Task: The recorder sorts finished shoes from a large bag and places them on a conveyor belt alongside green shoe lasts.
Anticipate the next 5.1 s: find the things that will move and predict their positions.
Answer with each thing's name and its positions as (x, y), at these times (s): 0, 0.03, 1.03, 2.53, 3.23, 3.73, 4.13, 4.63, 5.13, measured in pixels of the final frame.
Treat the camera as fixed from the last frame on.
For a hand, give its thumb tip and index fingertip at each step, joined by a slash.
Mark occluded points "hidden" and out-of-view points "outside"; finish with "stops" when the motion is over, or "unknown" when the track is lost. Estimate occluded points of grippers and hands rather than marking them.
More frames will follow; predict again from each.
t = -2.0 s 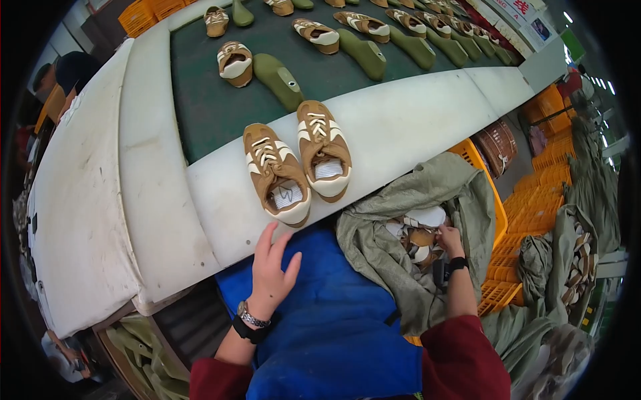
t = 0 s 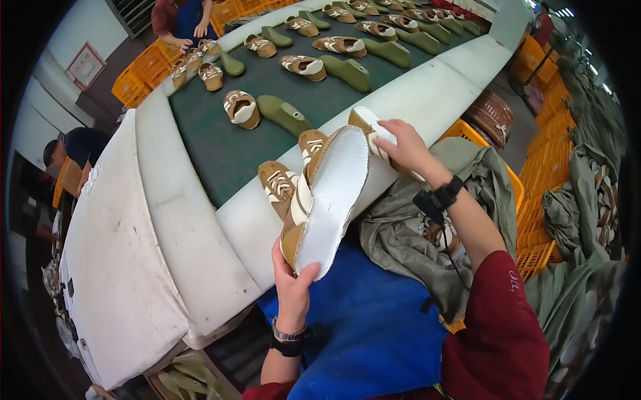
brown sneaker with white stripes: (324, 203) (324, 204) (306, 201) (250, 189) (250, 189) (234, 240) (194, 246) stops
brown sneaker with white stripes: (381, 140) (380, 142) (427, 144) (383, 221) (338, 155) (287, 181) stops
brown sneaker with white stripes: hidden hidden hidden hidden hidden hidden (375, 196) (374, 190) (378, 144)
left hand: (317, 265)/(288, 230) (316, 266)/(287, 232) (295, 252)/(338, 233) (365, 260)/(351, 212) (333, 219)/(318, 187) (249, 272)/(240, 258) (234, 296)/(226, 283) (221, 299)/(214, 287) (246, 301)/(244, 290)
right hand: (373, 150)/(374, 125) (367, 146)/(369, 123) (340, 267)/(329, 200) (370, 182)/(356, 154) (382, 227)/(384, 205) (381, 171)/(372, 162) (384, 185)/(394, 179) (392, 180)/(386, 169) (405, 168)/(374, 166)

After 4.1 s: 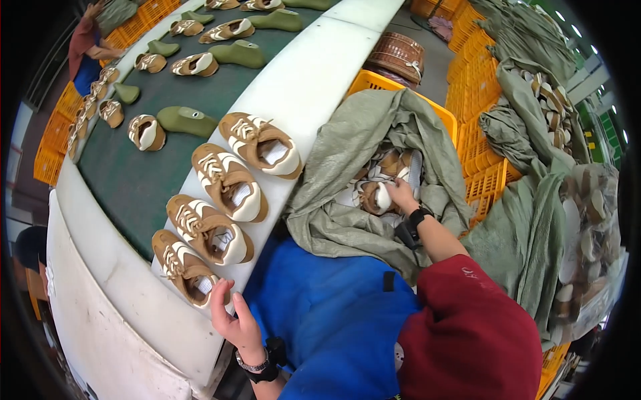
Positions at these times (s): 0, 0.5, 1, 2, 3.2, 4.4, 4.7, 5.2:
brown sneaker with white stripes: (375, 196) (374, 190) (377, 143) (297, 264) (347, 160) stops
brown sneaker with white stripes: hidden hidden hidden hidden hidden hidden (375, 268) (408, 270)
left hand: (234, 296)/(225, 283) (220, 298)/(214, 286) (246, 301)/(244, 290) (226, 232)/(249, 230) (304, 306)/(303, 293) (304, 309)/(304, 296) (299, 308)/(300, 295) (305, 306)/(306, 292)
right hand: (384, 184)/(393, 179) (391, 179)/(385, 168) (404, 168)/(374, 166) (317, 280)/(292, 307) (363, 280)/(368, 273) (351, 252)/(356, 251) (367, 262)/(368, 256) (408, 265)/(404, 255)

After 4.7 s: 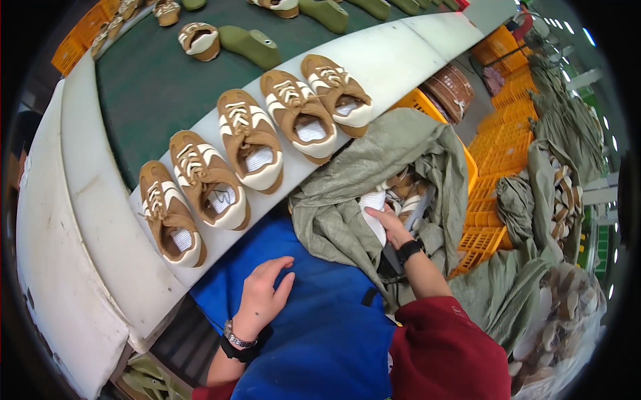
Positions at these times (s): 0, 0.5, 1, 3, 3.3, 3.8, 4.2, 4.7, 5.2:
brown sneaker with white stripes: hidden (384, 211) (291, 248) (235, 162) stops
brown sneaker with white stripes: (375, 214) (412, 222) (363, 228) (282, 126) stops
large gray-green woven sack: (381, 200) (381, 200) (381, 200) (381, 200) (407, 201) (398, 200) (396, 198) stops
left hand: (290, 276)/(290, 260) (296, 274)/(296, 258) (282, 252)/(269, 211) (309, 255)/(312, 231) (356, 266)/(375, 234) (318, 257)/(313, 242) stops
right hand: (366, 209)/(366, 202) (413, 219)/(408, 205) (349, 233)/(329, 223) (388, 212)/(386, 212) (352, 238)/(351, 234) (360, 243)/(360, 241) (317, 224)/(314, 209) (313, 226)/(311, 219) (364, 223)/(373, 188)

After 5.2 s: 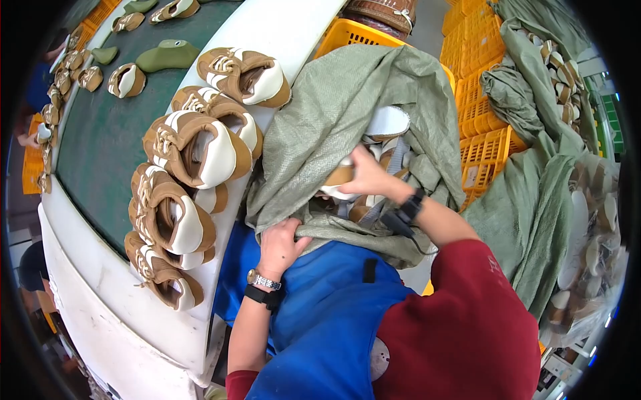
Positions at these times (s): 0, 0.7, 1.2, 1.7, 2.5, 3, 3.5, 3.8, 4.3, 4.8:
nested brown sneakers with white stripes: (339, 180) outside (258, 30) stops
brown sneaker with white stripes: hidden hidden hidden hidden hidden (340, 208) (137, 350) (152, 261) stops
brown sneaker with white stripes: hidden hidden hidden hidden (338, 197) (385, 204) (386, 164) (411, 139) (388, 246) (207, 18)
large gray-green woven sack: (356, 150) (347, 154) (349, 161) (363, 153) (360, 154) (350, 157) (291, 183) (316, 161) (327, 182) (341, 185)
left hand: (307, 239)/(299, 226) (310, 235)/(298, 224) (307, 235)/(296, 224) (308, 234)/(285, 207) (308, 233)/(290, 213) (337, 241)/(300, 194) (142, 385)/outside (189, 294)/(167, 280) (313, 248)/(290, 211) (303, 241)/(283, 217)
right hand: (341, 187)/(334, 146) outside (352, 72)/(339, 74) (333, 170)/(327, 159) (333, 202)/(331, 179) (363, 209)/(347, 162) (411, 117)/(369, 89) (338, 71)/(313, 87) (343, 264)/(327, 247) (198, 49)/(199, 8)

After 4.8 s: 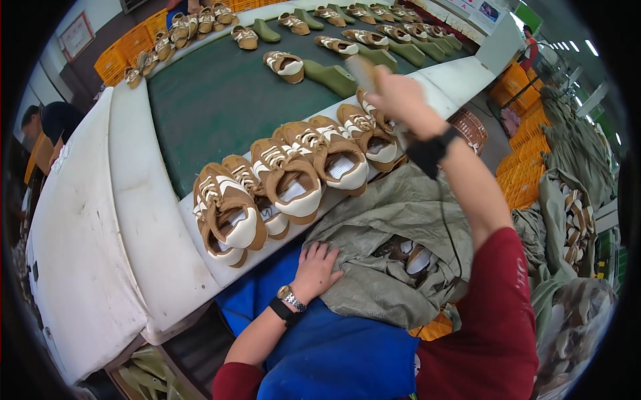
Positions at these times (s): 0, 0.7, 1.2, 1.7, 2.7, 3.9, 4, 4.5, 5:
brown sneaker with white stripes: (376, 88) (363, 130) stops
large gray-green woven sack: (391, 245) (396, 244) (398, 244) (427, 239) (430, 230) (431, 209) (428, 206) (426, 214) (437, 215)
left hand: (340, 274)/(336, 249) (354, 286)/(357, 250) (358, 258)/(359, 218) (400, 251)/(408, 227) (423, 181)/(429, 189) (361, 250)/(358, 246) (332, 240)/(325, 238) (348, 239)/(356, 221) (377, 239)/(376, 233)
right hand: (367, 104)/(378, 79) (434, 223)/(441, 190) (432, 204)/(428, 199) (401, 324)/(383, 304) (471, 209)/(465, 198) (487, 201)/(496, 197) (494, 200)/(505, 194) (382, 266)/(390, 232) (406, 284)/(397, 272)

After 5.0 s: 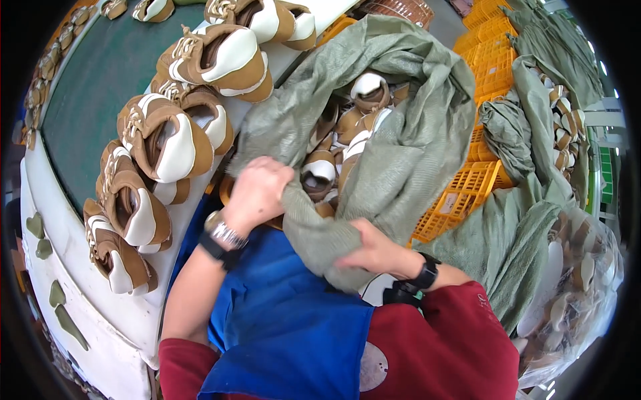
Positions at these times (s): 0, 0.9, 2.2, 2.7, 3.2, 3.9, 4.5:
brown sneaker with white stripes: hidden hidden (82, 312) (89, 322) (72, 274) (80, 305) (83, 295)
large gray-green woven sack: (361, 145) (351, 141) (225, 233) stops
left hand: (287, 193)/(284, 186) (259, 179)/(260, 155) (115, 338)/(107, 288) (94, 337)/(91, 310) (79, 294)/(75, 290) (98, 321)/(82, 310) (95, 308)/(85, 299)
right hand: (334, 259)/(318, 243) (425, 164)/(429, 139) (148, 359)/(117, 350) (99, 324)/(77, 320) (93, 275)/(70, 277) (94, 303)/(78, 306) (99, 292)/(76, 280)

